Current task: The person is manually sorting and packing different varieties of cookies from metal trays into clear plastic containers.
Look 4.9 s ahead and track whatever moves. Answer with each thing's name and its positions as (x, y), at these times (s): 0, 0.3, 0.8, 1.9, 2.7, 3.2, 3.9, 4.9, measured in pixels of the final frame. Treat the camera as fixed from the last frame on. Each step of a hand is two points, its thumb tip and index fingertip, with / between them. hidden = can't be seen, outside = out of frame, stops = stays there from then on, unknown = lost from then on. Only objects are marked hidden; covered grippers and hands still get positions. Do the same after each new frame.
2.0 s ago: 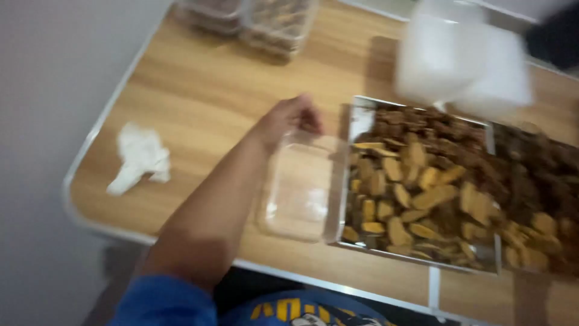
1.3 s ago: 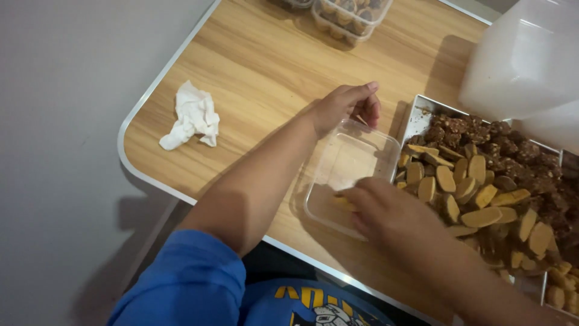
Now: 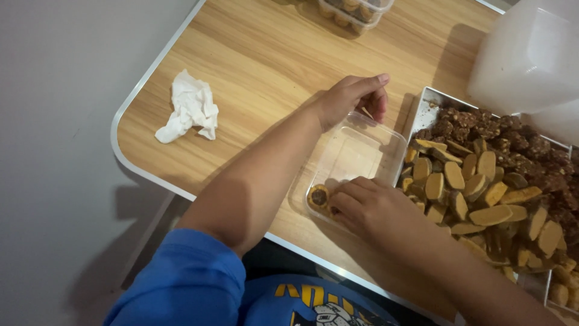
round chocolate-centered cookie: hidden hidden hidden hidden outside outside (375, 213) (360, 215)
left hand: (386, 77)/(383, 111) (387, 79)/(383, 111) (367, 83)/(368, 108) (365, 83)/(367, 112) (365, 84)/(367, 113) (364, 84)/(367, 111) (385, 84)/(380, 113) (379, 87)/(375, 112)
right hand: (334, 215)/(328, 205) (381, 216)/(369, 187) outside outside outside outside (380, 224)/(383, 214) (400, 199)/(396, 191)

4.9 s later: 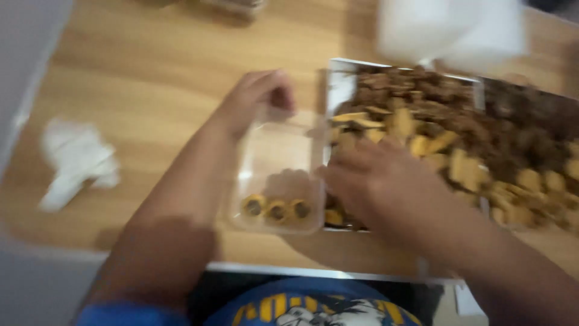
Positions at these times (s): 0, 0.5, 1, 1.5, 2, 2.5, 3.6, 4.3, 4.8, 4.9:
round chocolate-centered cookie: hidden hidden hidden hidden (561, 102) (515, 64) (259, 178) stops
left hand: (282, 74)/(289, 100) (274, 74)/(283, 98) (266, 74)/(281, 102) (268, 73)/(283, 101) (269, 71)/(284, 100) (284, 72)/(292, 97) (290, 69)/(297, 99) (269, 72)/(281, 98) stops
right hand: (330, 186)/(323, 179) (577, 90)/(569, 87) (545, 101)/(538, 96) (534, 103)/(541, 100) (553, 105)/(558, 102) (523, 73)/(534, 63) (272, 172)/(265, 163) (578, 143)/outside (564, 144)/(567, 144) (565, 148)/(565, 135)

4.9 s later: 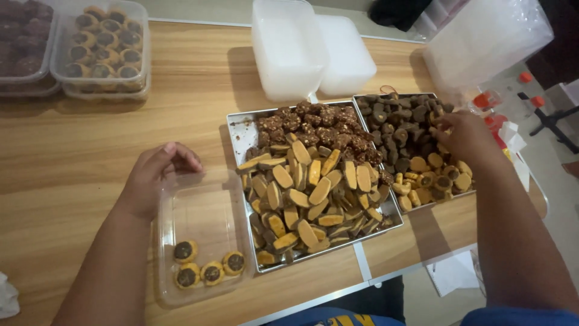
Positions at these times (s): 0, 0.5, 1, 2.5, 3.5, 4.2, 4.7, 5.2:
round chocolate-centered cookie: (439, 132) (437, 118) (287, 209) (209, 250) stops
round chocolate-centered cookie: hidden hidden hidden (452, 145) (247, 236) (237, 234) stops
left hand: (172, 144)/(192, 162) (173, 144)/(193, 163) (182, 143)/(200, 161) (172, 144)/(191, 164) (181, 143)/(201, 162) (184, 138)/(205, 159) stops
right hand: (436, 133)/(433, 123) (437, 117)/(439, 112) (306, 215)/(290, 202) (451, 143)/(450, 137) (262, 240)/(256, 229) (243, 221)/(237, 222) (228, 242)/(222, 228) (238, 237)/(240, 228)

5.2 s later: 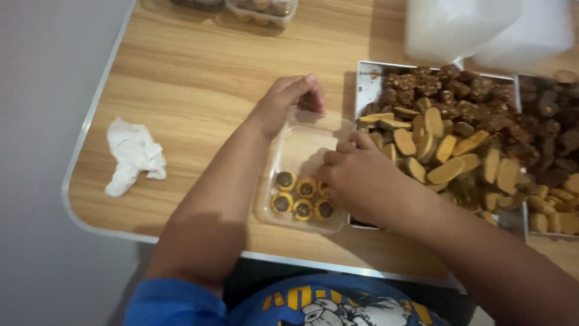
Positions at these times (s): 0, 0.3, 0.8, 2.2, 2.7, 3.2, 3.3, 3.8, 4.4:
round chocolate-centered cookie: hidden hidden hidden outside outside (411, 130) (346, 164) (282, 163) (288, 162)
left hand: (314, 77)/(323, 105) (303, 79)/(311, 102) (299, 80)/(309, 106) (295, 81)/(308, 108) (302, 83)/(312, 107) (306, 79)/(315, 103) (307, 80)/(316, 104) (310, 75)/(320, 103) (294, 82)/(303, 107)
right hand: (328, 190)/(332, 182) (448, 115)/(442, 103) outside outside outside (414, 152)/(416, 144) (350, 178)/(352, 171) (298, 169)/(286, 160) outside

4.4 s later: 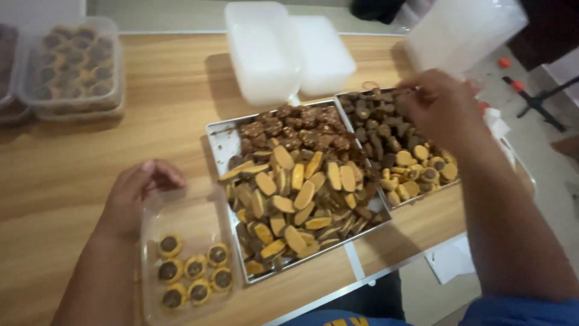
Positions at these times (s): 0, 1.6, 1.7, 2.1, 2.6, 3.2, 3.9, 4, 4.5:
round chocolate-centered cookie: hidden hidden hidden hidden hidden hidden hidden (457, 147) (440, 121)
left hand: (151, 163)/(173, 181) (170, 155)/(189, 170) (170, 152)/(191, 169) (170, 151)/(191, 168) (169, 153)/(189, 170) (150, 163)/(174, 181) (152, 162)/(175, 180) (153, 162)/(176, 181) (167, 157)/(188, 174)

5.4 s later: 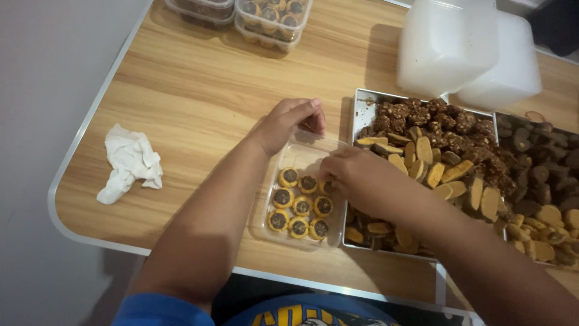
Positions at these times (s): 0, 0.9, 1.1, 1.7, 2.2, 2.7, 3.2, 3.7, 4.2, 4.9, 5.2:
round chocolate-centered cookie: (327, 186) (340, 187) stops
round chocolate-centered cookie: hidden hidden hidden hidden outside (472, 187) (306, 155) stops
left hand: (319, 100)/(324, 126) (297, 103)/(305, 128) (295, 102)/(304, 128) (299, 106)/(306, 128) (306, 105)/(313, 127) (329, 99)/(332, 122) (331, 100)/(334, 122) (326, 101)/(331, 123) (309, 101)/(315, 125) (311, 103)/(317, 125) (320, 102)/(325, 125)
right hand: (336, 184)/(325, 176) outside outside outside outside unknown

